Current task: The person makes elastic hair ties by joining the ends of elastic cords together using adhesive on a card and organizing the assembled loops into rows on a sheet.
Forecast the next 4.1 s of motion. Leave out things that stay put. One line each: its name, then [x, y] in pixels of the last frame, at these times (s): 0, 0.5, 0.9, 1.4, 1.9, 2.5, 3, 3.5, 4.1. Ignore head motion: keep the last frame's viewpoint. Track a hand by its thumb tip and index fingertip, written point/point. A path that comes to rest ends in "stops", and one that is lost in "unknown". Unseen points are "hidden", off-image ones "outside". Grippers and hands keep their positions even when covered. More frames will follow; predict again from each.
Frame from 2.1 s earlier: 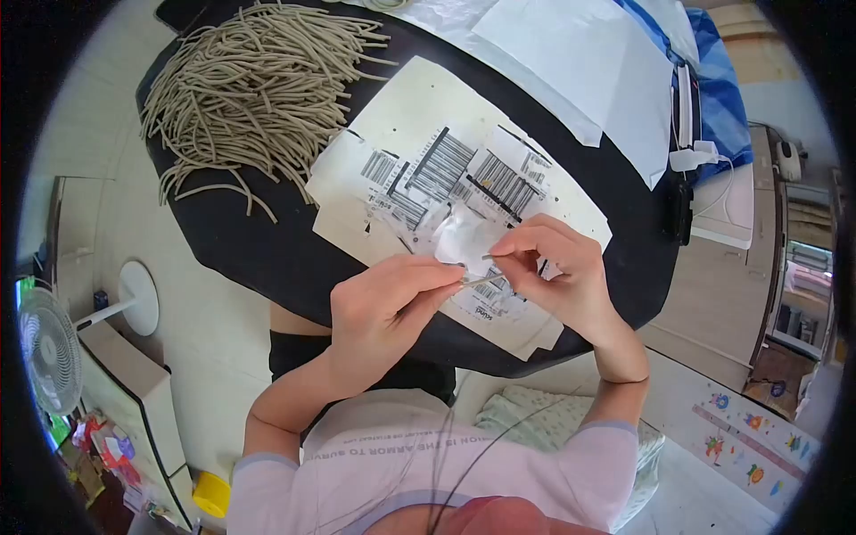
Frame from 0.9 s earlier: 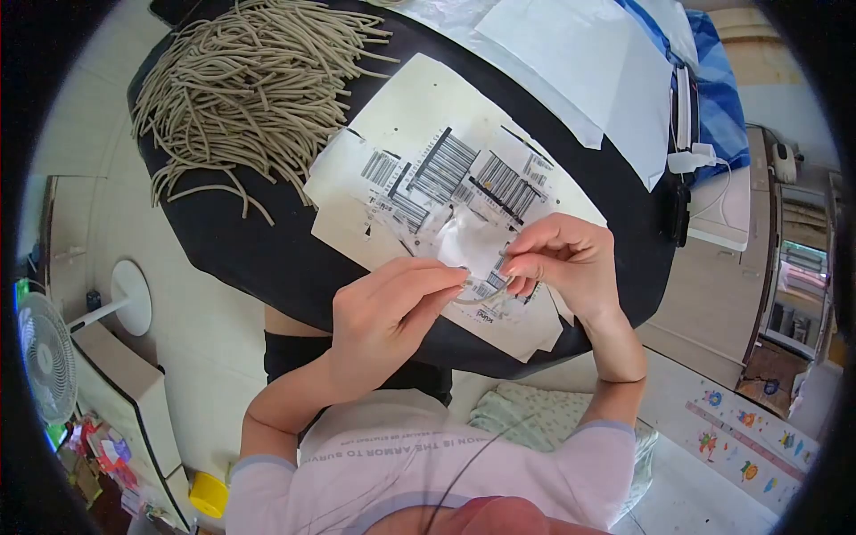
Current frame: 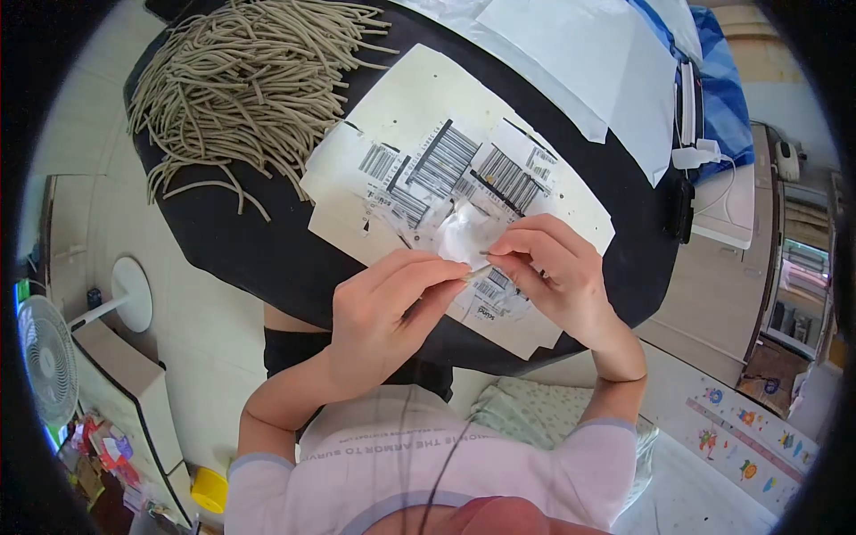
beige elastic cord: [481, 270] [484, 269] [484, 274] [483, 278] [486, 304] [486, 315] [485, 316] [482, 315] [478, 312]
right hand: [500, 262]/[501, 245] [501, 258]/[503, 240] [496, 262]/[501, 246] [493, 262]/[497, 245] [506, 285]/[489, 272] [506, 284]/[487, 270] [502, 282]/[487, 270] stops

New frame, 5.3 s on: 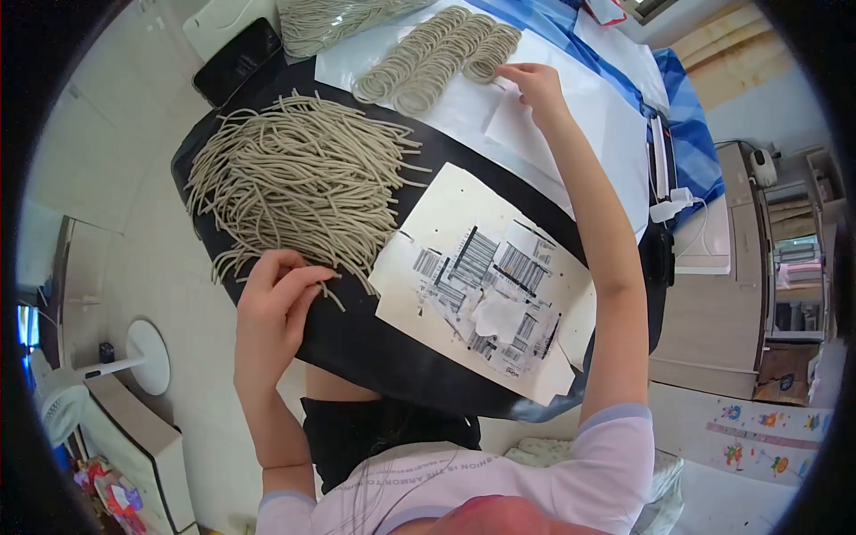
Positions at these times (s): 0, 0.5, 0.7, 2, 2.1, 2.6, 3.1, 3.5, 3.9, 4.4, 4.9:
beige elastic cord: [284, 257] [285, 257] [285, 255] [516, 342] [515, 341] [509, 339] [507, 341] [510, 356] [515, 366] stops
left hand: [311, 288]/[320, 271] [314, 291]/[310, 280] [309, 287]/[304, 278] [482, 352]/[485, 340] [481, 353]/[484, 339] [485, 351]/[490, 339] stops
right hand: [498, 69]/[497, 70] [493, 74]/[498, 75] [512, 60]/[518, 61] [532, 326]/[532, 313] [530, 326]/[529, 314] [521, 330]/[522, 319] [517, 329]/[518, 319] [524, 339]/[521, 330] [526, 346]/[512, 339] stops

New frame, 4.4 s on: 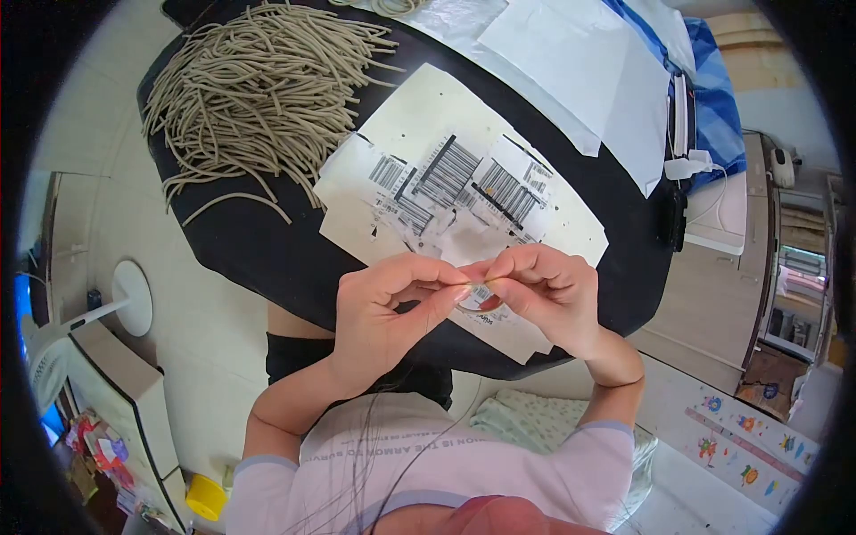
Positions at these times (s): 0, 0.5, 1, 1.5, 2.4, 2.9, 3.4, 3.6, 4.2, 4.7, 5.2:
beige elastic cord: [477, 312] [475, 311] [472, 312] [471, 312] [377, 372] outside outside outside outside hidden hidden
beige elastic cord: [238, 195] [238, 195] [238, 195] [238, 195] [238, 195] [238, 195] [245, 191] [244, 202] [235, 195] [298, 265] [470, 288]
left hand: [455, 294]/[458, 276] [455, 293]/[458, 275] [456, 292]/[459, 277] [454, 289]/[459, 272] [402, 270]/[414, 267] [257, 227]/[254, 199] [264, 223]/[259, 197] [266, 224]/[257, 205] [261, 200]/[247, 191] [314, 267]/[302, 266] [410, 280]/[416, 257]
right hand: [499, 287]/[484, 275] [498, 285]/[484, 273] [499, 284]/[484, 272] [495, 283]/[480, 267] [423, 277]/[419, 263] outside/[483, 6] outside outside [382, 271]/[377, 261] [426, 294]/[396, 255] [544, 288]/[524, 261]

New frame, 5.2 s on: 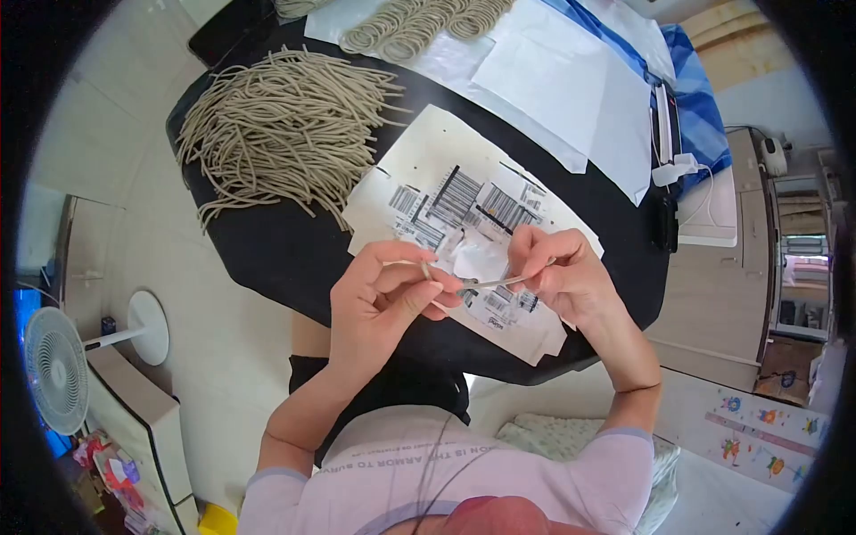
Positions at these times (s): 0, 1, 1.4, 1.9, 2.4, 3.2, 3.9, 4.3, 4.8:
beige elastic cord: [479, 285] [491, 285] [488, 289] [488, 290] [488, 301] [487, 313] [485, 315] [483, 313] [482, 288]
left hand: [429, 282]/[433, 262] [468, 297]/[471, 283] [468, 298]/[469, 286] [469, 299]/[468, 289] [466, 297]/[468, 286] [465, 298]/[467, 287] [465, 297]/[466, 286] stops
right hand: [540, 280]/[521, 259] [507, 275]/[509, 264] [501, 275]/[504, 262] [501, 276]/[503, 263] [504, 290]/[493, 277] [498, 296]/[488, 281] [497, 294]/[486, 281] [495, 291]/[486, 282] [512, 273]/[497, 268]

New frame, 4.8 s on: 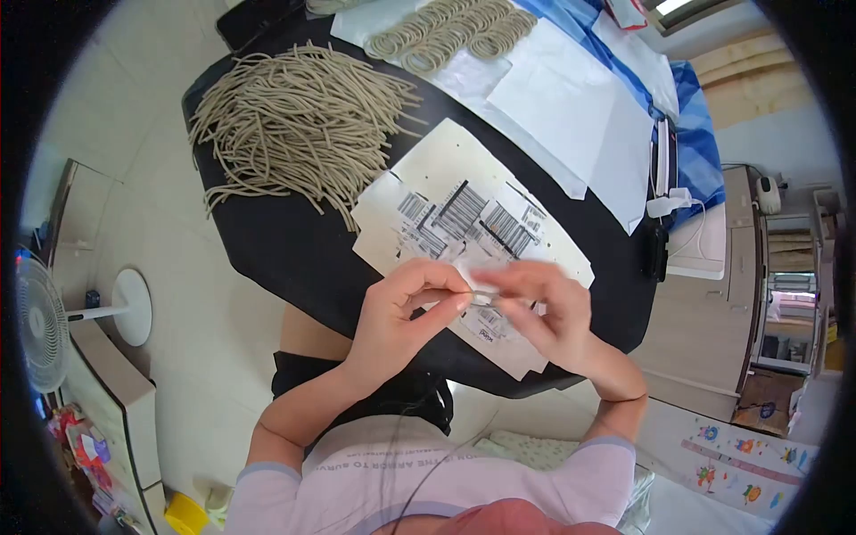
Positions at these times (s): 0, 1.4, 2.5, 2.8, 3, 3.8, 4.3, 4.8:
beige elastic cord: [479, 300] [484, 47] hidden hidden hidden hidden hidden hidden
beige elastic cord: hidden [264, 188] [490, 316] [506, 328] [497, 320] [487, 296] stops
left hand: [461, 302]/[464, 290] [266, 191]/[260, 186] [459, 302]/[476, 288] [467, 324]/[472, 311] [465, 315]/[469, 304] stops
right hand: [512, 287]/[498, 281] [522, 39]/[522, 50] [553, 332]/[539, 319] [533, 306]/[523, 296] [520, 296]/[517, 288] [501, 291]/[505, 279] stops

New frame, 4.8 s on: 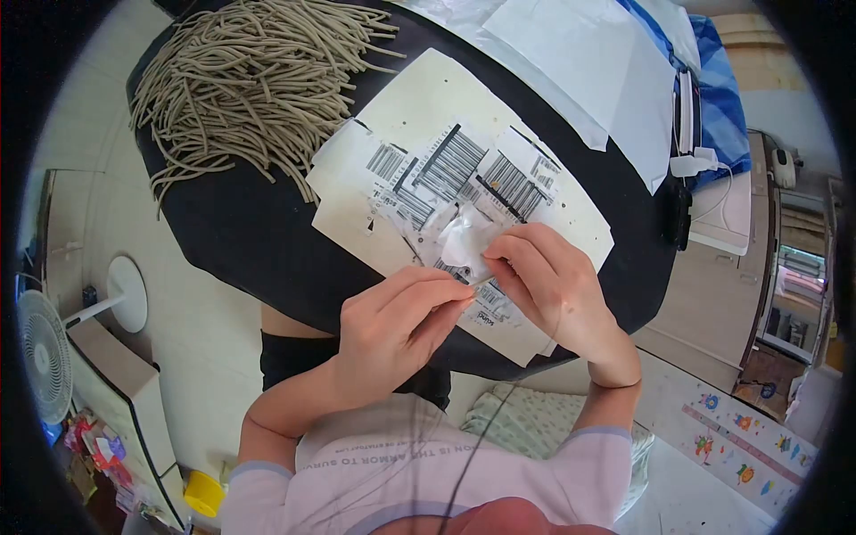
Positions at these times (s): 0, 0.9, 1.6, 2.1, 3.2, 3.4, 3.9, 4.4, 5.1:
beige elastic cord: [486, 282] [473, 321] [472, 325] [467, 324] [449, 467] [389, 463] outside outside outside
beige elastic cord: hidden hidden hidden hidden hidden hidden [191, 165] [195, 168] [404, 318]
left hand: [462, 300]/[462, 287] [449, 304]/[452, 293] [451, 306]/[454, 293] [447, 301]/[452, 287] [436, 328]/[438, 316] [410, 319]/[417, 296] [215, 179]/[209, 156] [221, 177]/[211, 170] [395, 327]/[388, 298]
right hand: [501, 268]/[502, 256] [499, 302]/[483, 284] [499, 303]/[484, 285] [492, 299]/[479, 283] [462, 320]/[451, 308] [435, 311]/[422, 295] outside outside [436, 346]/[416, 291]

